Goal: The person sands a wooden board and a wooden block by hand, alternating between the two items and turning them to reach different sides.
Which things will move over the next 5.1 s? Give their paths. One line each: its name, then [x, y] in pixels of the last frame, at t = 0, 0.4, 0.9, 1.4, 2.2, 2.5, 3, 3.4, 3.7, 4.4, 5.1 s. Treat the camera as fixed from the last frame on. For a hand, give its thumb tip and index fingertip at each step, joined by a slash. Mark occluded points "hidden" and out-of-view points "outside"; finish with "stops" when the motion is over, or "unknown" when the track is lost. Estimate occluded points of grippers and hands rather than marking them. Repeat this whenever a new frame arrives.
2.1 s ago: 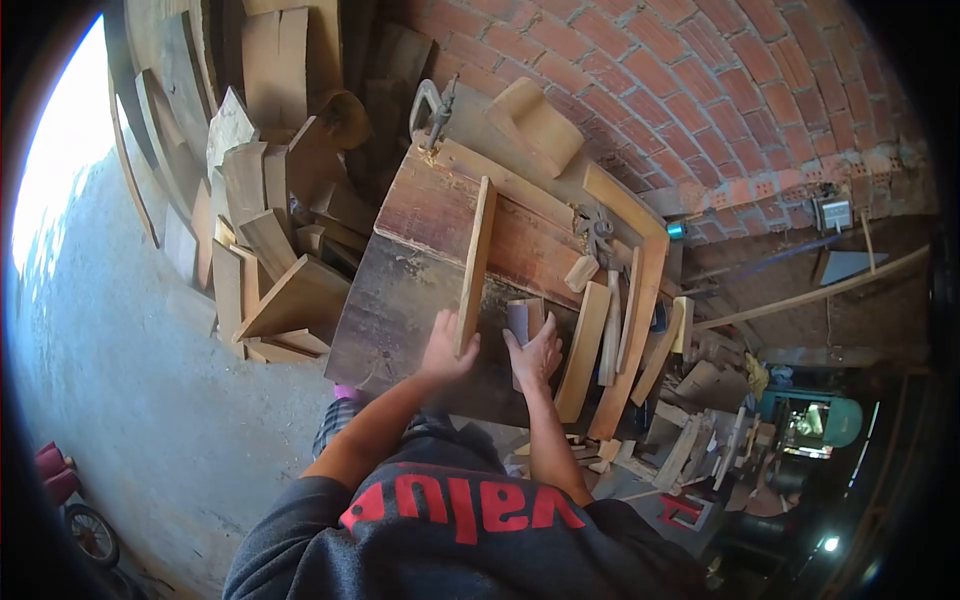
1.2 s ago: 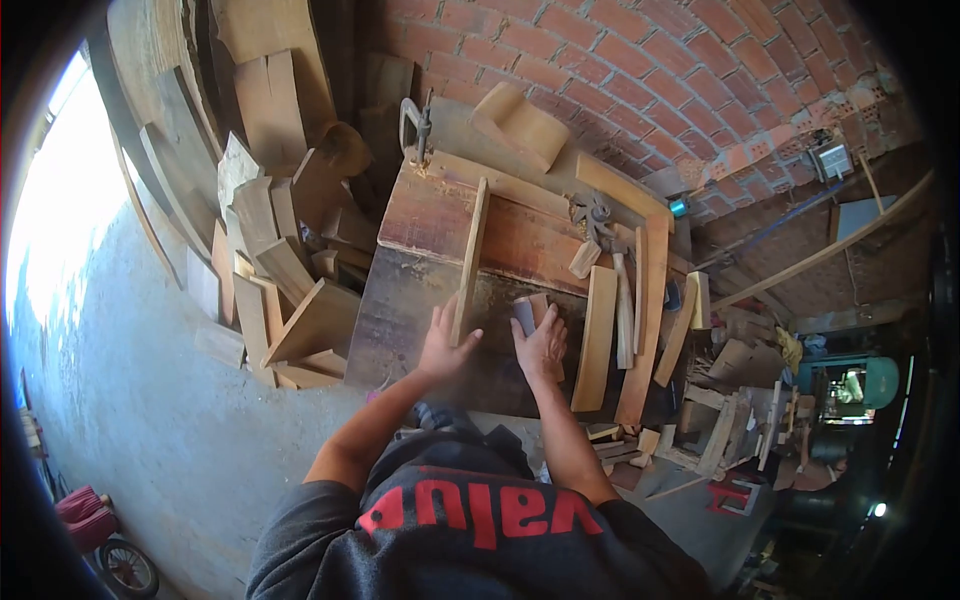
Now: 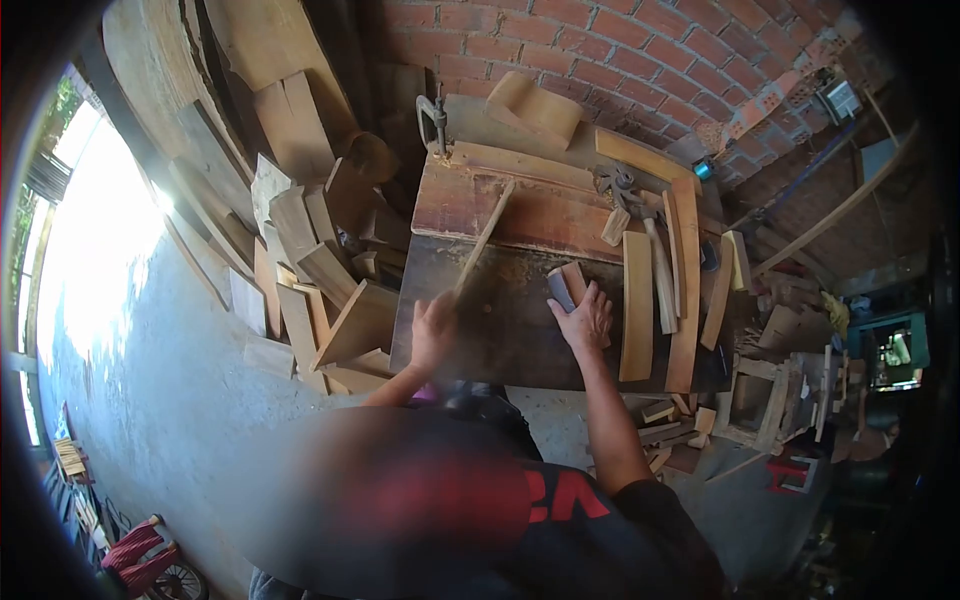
long pale wooden board: [482, 243] [482, 250] [506, 236] [513, 234] [514, 239] [519, 238] [519, 248] [518, 249] [516, 239] [513, 244] [517, 247]
wooden block with gray sandpaper: [571, 294] [571, 293] [572, 293] [569, 294] [567, 294] [531, 280] [520, 178] [524, 199] [535, 184] [519, 159] [523, 172]
left hand: [452, 317]/[446, 293] [461, 318]/[455, 289] [509, 307]/[491, 265] [522, 304]/[502, 266] [529, 308]/[505, 271] [528, 315]/[509, 276] [526, 314]/[508, 276] [523, 319]/[512, 272] [523, 318]/[513, 267] [520, 314]/[502, 269] [515, 316]/[505, 270]
right hand: [553, 304]/[593, 285] [554, 304]/[592, 285] [555, 305]/[593, 286] [553, 304]/[592, 283] [549, 292]/[585, 278] [511, 290]/[554, 258] [504, 178]/[531, 163] [508, 202]/[544, 183] [516, 181]/[546, 171] [502, 162]/[535, 151] [512, 171]/[541, 157]

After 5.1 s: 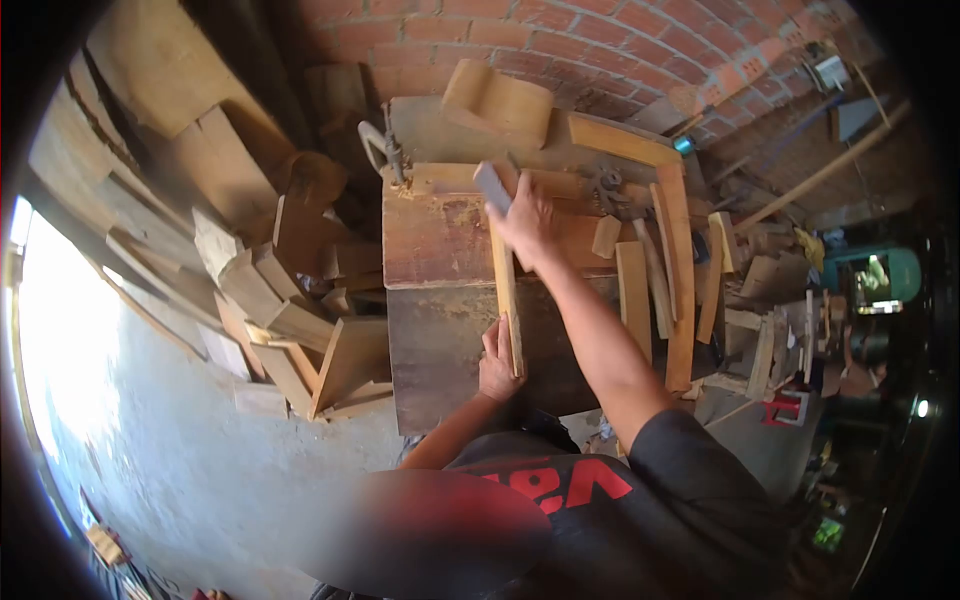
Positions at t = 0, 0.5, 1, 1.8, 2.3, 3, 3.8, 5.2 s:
wooden block with gray sandpaper: [504, 202] [498, 184] [514, 278] [507, 223] [520, 312] [523, 319] [517, 264] [500, 247]
right hand: [491, 204]/[522, 180] [486, 198]/[517, 169] [502, 293]/[537, 253] [493, 230]/[525, 202] [503, 324]/[540, 289] [501, 331]/[544, 292] [495, 269]/[531, 241] [487, 257]/[521, 220]

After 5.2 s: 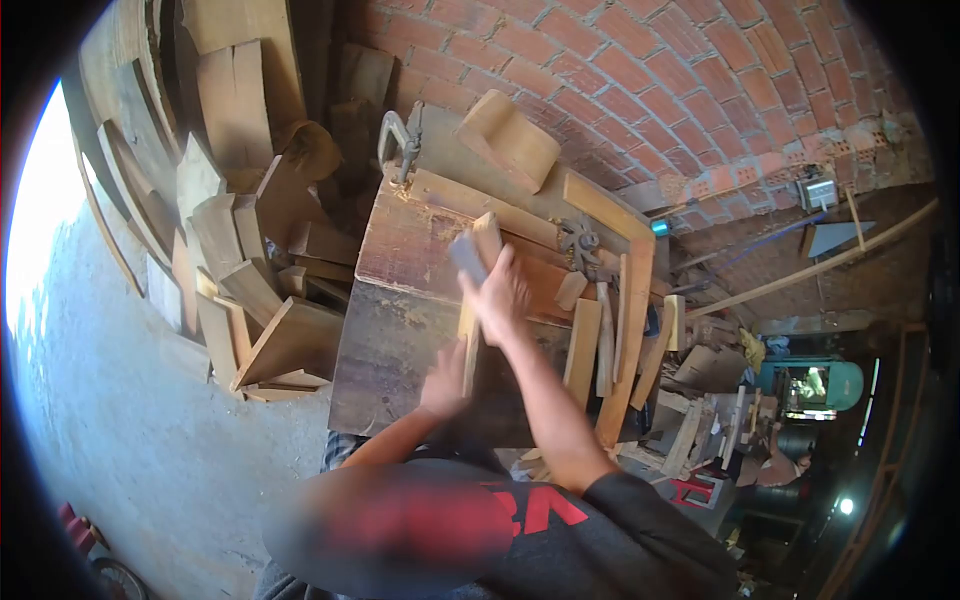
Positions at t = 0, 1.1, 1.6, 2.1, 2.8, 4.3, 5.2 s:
wooden block with gray sandpaper: [478, 270] [477, 324] [495, 226] [496, 242] [489, 229] [480, 208] [522, 303]
right hand: [464, 276]/[505, 251] [460, 336]/[501, 305] [478, 222]/[515, 209] [478, 239]/[514, 225] [474, 224]/[511, 207] [458, 207]/[495, 194] [505, 294]/[544, 278]

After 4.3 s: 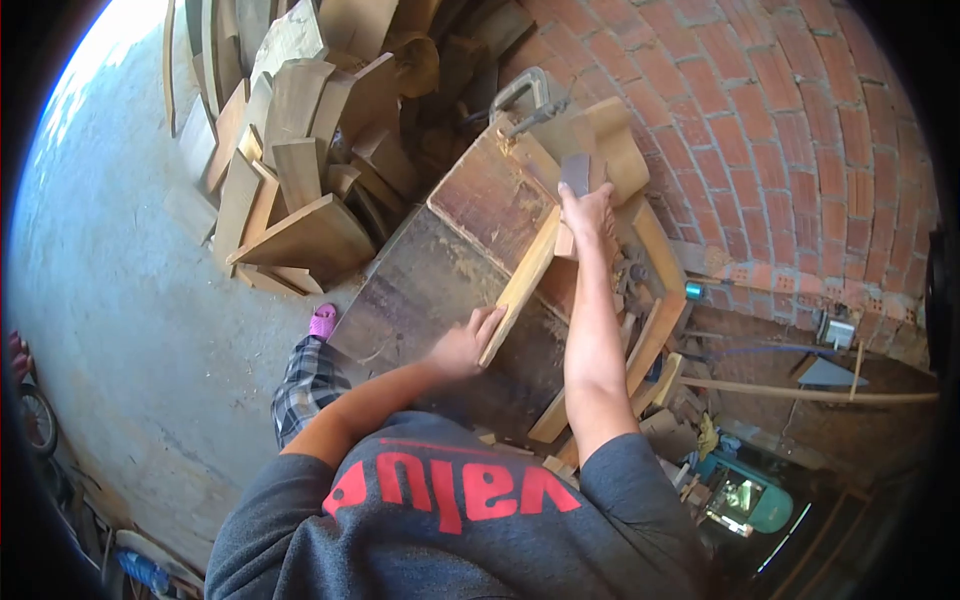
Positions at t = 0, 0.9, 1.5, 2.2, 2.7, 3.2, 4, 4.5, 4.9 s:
long pale wooden board: [521, 285] [524, 281] [415, 333] [371, 353] [455, 356] [545, 312] [531, 288] stops
wooden block with gray sandpaper: [578, 198] [569, 299] [546, 379] stops
left hand: [479, 356]/[497, 307] [477, 344]/[492, 304] [345, 332]/[359, 336] [278, 304]/[281, 301] [425, 264]/[420, 232] [505, 327]/[499, 322] unknown
right hand: [555, 187]/[591, 192] [559, 286]/[595, 288] [505, 354]/[555, 341] [481, 399]/[469, 375] [481, 426]/[493, 408] [521, 369]/[523, 376] [486, 345]/[503, 348] [493, 338]/[512, 335] [487, 336]/[503, 343]

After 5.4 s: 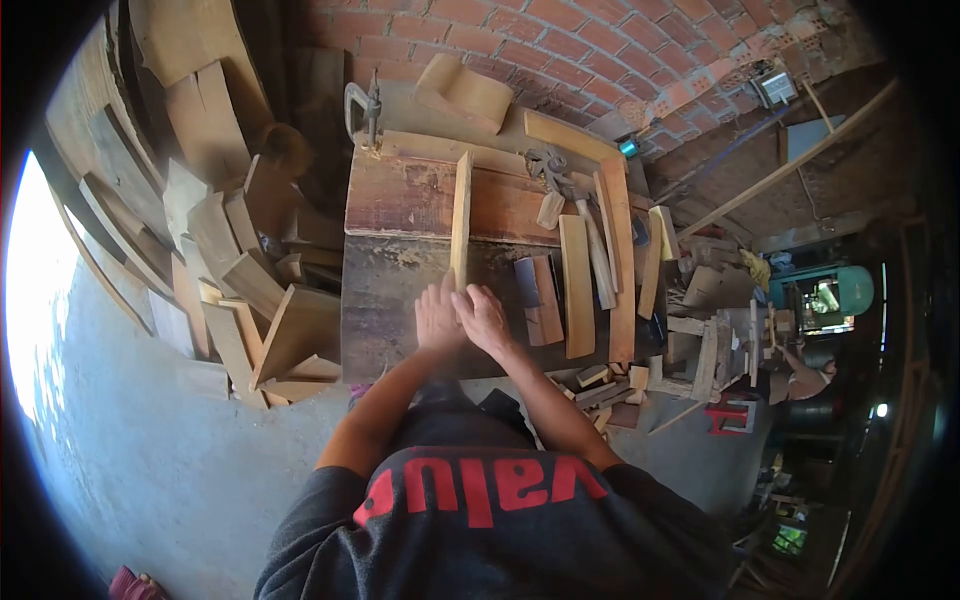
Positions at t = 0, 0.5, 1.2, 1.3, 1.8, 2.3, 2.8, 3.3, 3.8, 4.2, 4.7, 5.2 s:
wooden block with gray sandpaper: [538, 298] [535, 290] [509, 279] [485, 266] [456, 165] [460, 156] [464, 174] [467, 234] [466, 247] [480, 174] [514, 249] [513, 239]
right hand: [455, 298]/[467, 298] [514, 299]/[550, 265] [490, 279]/[528, 257] [466, 271]/[505, 231] [439, 163]/[470, 131] [440, 158]/[476, 130] [444, 168]/[481, 146] [444, 229]/[482, 195] [444, 252]/[482, 214] [459, 170]/[493, 153] [494, 258]/[538, 241] [487, 254]/[540, 239]

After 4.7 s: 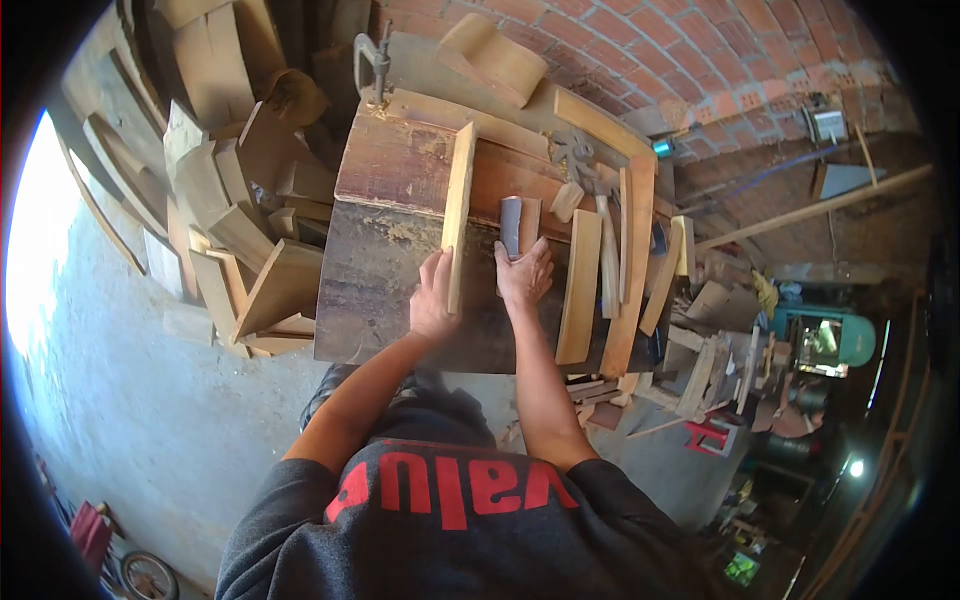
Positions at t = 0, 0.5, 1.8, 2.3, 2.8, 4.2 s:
long pale wooden board: [456, 217] [456, 215] [455, 195] [453, 212] [456, 212] [441, 236]
wooden block with gray sandpaper: [519, 238] [520, 229] [456, 244] [459, 203] [468, 127] [491, 287]
left hand: [453, 296]/[446, 250] [455, 292]/[448, 251] [458, 293]/[442, 254] [454, 290]/[443, 252] [456, 287]/[443, 251] [454, 330]/[440, 289]
right hand: [495, 246]/[546, 235] [487, 242]/[549, 234] [442, 258]/[490, 223] [446, 215]/[489, 177] [455, 132]/[492, 114] [480, 280]/[516, 268]

